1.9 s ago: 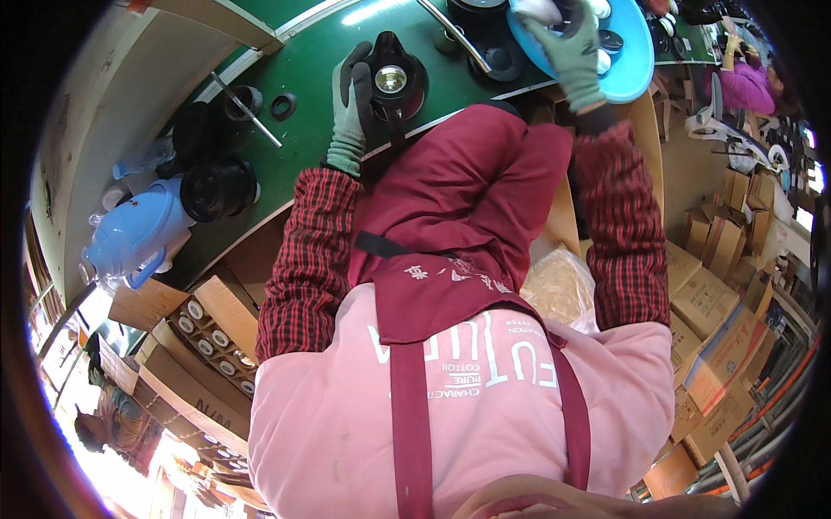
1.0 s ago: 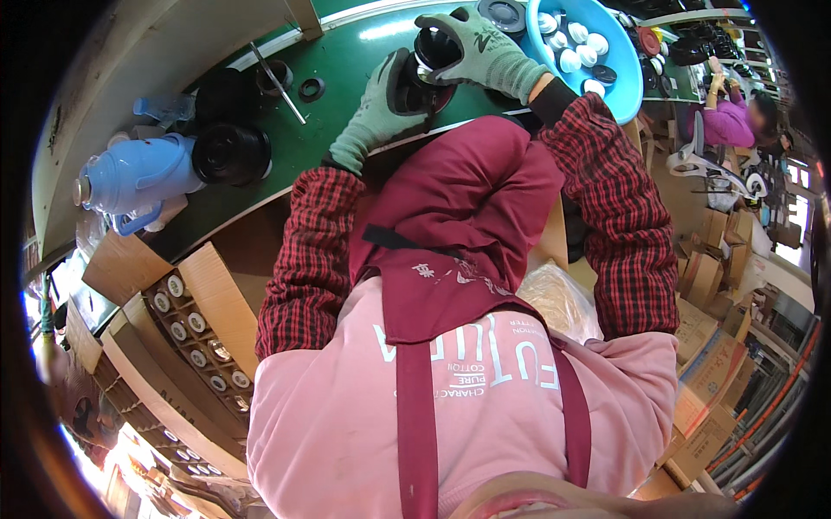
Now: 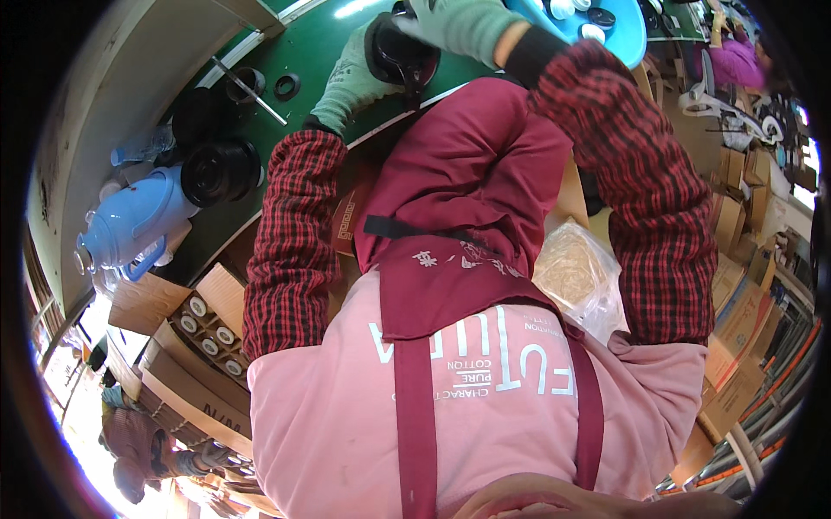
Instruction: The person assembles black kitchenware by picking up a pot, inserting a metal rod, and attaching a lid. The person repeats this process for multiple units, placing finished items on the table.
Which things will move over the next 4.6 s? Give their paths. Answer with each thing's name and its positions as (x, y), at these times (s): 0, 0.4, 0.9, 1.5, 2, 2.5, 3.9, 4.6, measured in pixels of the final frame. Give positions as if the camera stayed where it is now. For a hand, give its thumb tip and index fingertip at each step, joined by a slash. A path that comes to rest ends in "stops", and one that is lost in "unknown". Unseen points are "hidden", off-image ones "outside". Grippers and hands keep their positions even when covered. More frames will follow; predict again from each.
black thermos jug: (397, 57) (390, 64) (377, 60) (358, 41) outside hidden hidden hidden
black and white stopper lid: (401, 39) (392, 45) (372, 37) (349, 29) hidden hidden hidden hidden
black thermos jug: hidden hidden hidden hidden hidden (181, 14) (443, 193) (390, 180)
left hand: (414, 86)/(400, 18) (408, 85)/(389, 24) (396, 87)/(369, 38) (374, 62)/(331, 18) outside outside (390, 210)/(392, 156) (371, 224)/(368, 193)
right hand: (415, 30)/(397, 6) (376, 70)/(401, 14) (354, 84)/(374, 40) (418, 32)/(423, 3) (415, 123)/(419, 79) (414, 127)/(415, 84) (504, 166)/(487, 158) (479, 41)/(498, 21)

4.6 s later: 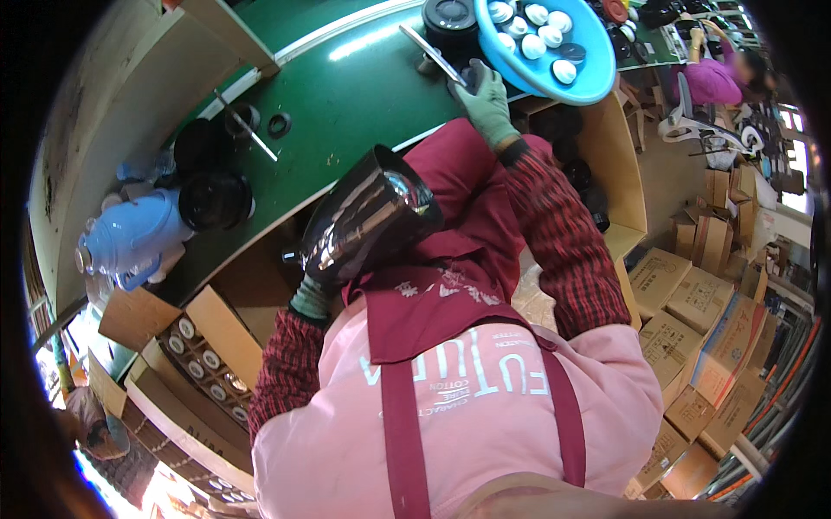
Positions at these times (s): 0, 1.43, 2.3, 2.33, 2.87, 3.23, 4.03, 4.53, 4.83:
black thermos jug: (370, 218) (344, 208) (341, 212) (341, 212) (367, 204) (365, 199) (368, 185) (431, 182) (447, 184)
round black base cap: (469, 80) (429, 166) (432, 196) (435, 194) (481, 192) (479, 190) (509, 181) hidden hidden
left hand: (352, 259)/(350, 230) (328, 239)/(329, 218) (350, 256)/(357, 232) (344, 255)/(348, 230) (331, 227)/(325, 175) (304, 211)/(309, 177) (308, 220)/(312, 188) (406, 211)/(402, 135) (465, 249)/(465, 196)
right hand: (452, 84)/(470, 63) (429, 217)/(433, 120) (429, 238)/(436, 152) (436, 231)/(437, 151) (454, 177)/(432, 132) (453, 166)/(431, 131) (493, 187)/(490, 129) (457, 212)/(477, 168) (525, 199)/(483, 164)

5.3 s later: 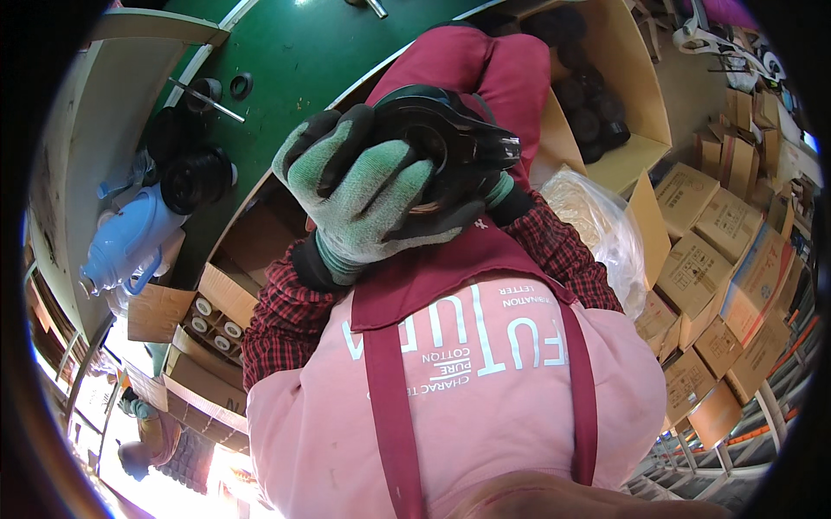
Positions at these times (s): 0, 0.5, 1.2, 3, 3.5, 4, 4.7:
black thermos jug: (435, 149) (410, 149) (487, 114) (455, 137) stops
round black base cap: hidden hidden (500, 72) hidden (484, 96) (487, 99) (506, 97)
metal T-handle wrench: (371, 5) (371, 5) (371, 5) outside (519, 61) (510, 69) (516, 83)
left hand: (453, 209)/(422, 163) (455, 195)/(354, 92) (428, 159)/(438, 99) unknown
right hand: (470, 123)/(432, 106) (434, 156)/(434, 109) (498, 82)/(498, 52) (350, 3)/outside (523, 77)/(510, 60) (523, 67)/(507, 45) (481, 151)/(466, 126)

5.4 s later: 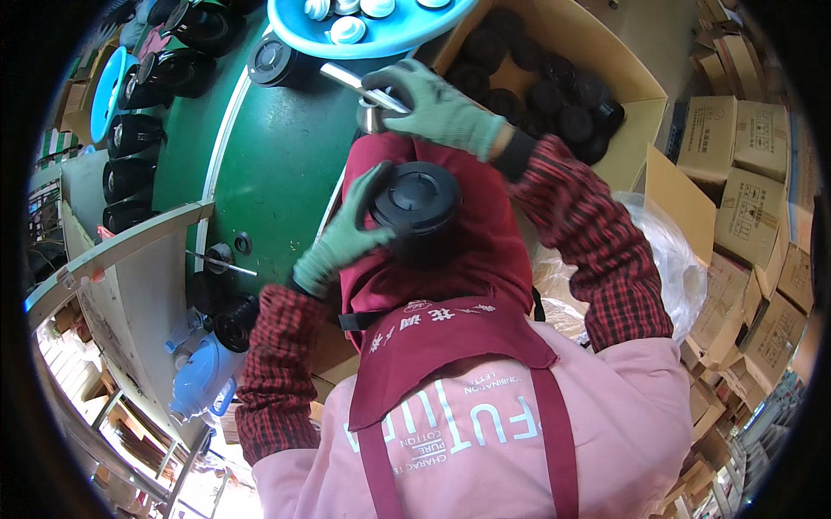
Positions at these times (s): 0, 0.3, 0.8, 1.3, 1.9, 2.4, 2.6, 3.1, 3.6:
black thermos jug: (421, 234) (421, 238) (420, 233) (415, 234) (415, 233) (416, 232) (419, 227) (419, 229) (417, 212)
round black base cap: (414, 199) (412, 205) (410, 194) (406, 194) (404, 195) (401, 197) (412, 189) (412, 185) (395, 27)
metal T-handle wrench: (369, 99) (309, 115) (318, 115) stops
left hand: (396, 222)/(382, 163) (414, 241)/(381, 175) (323, 169)/(318, 146) (344, 164)/(367, 144) (396, 216)/(379, 159) (401, 233)/(394, 163) (398, 205)/(390, 154) (390, 192)/(375, 143) (405, 235)/(364, 175)
right hand: (380, 123)/(367, 89) (323, 125)/(306, 114) (479, 147)/(476, 118) (489, 147)/(483, 113) (410, 230)/(414, 168) (419, 205)/(420, 176) (464, 174)/(454, 149) (433, 183)/(425, 140) (398, 44)/outside

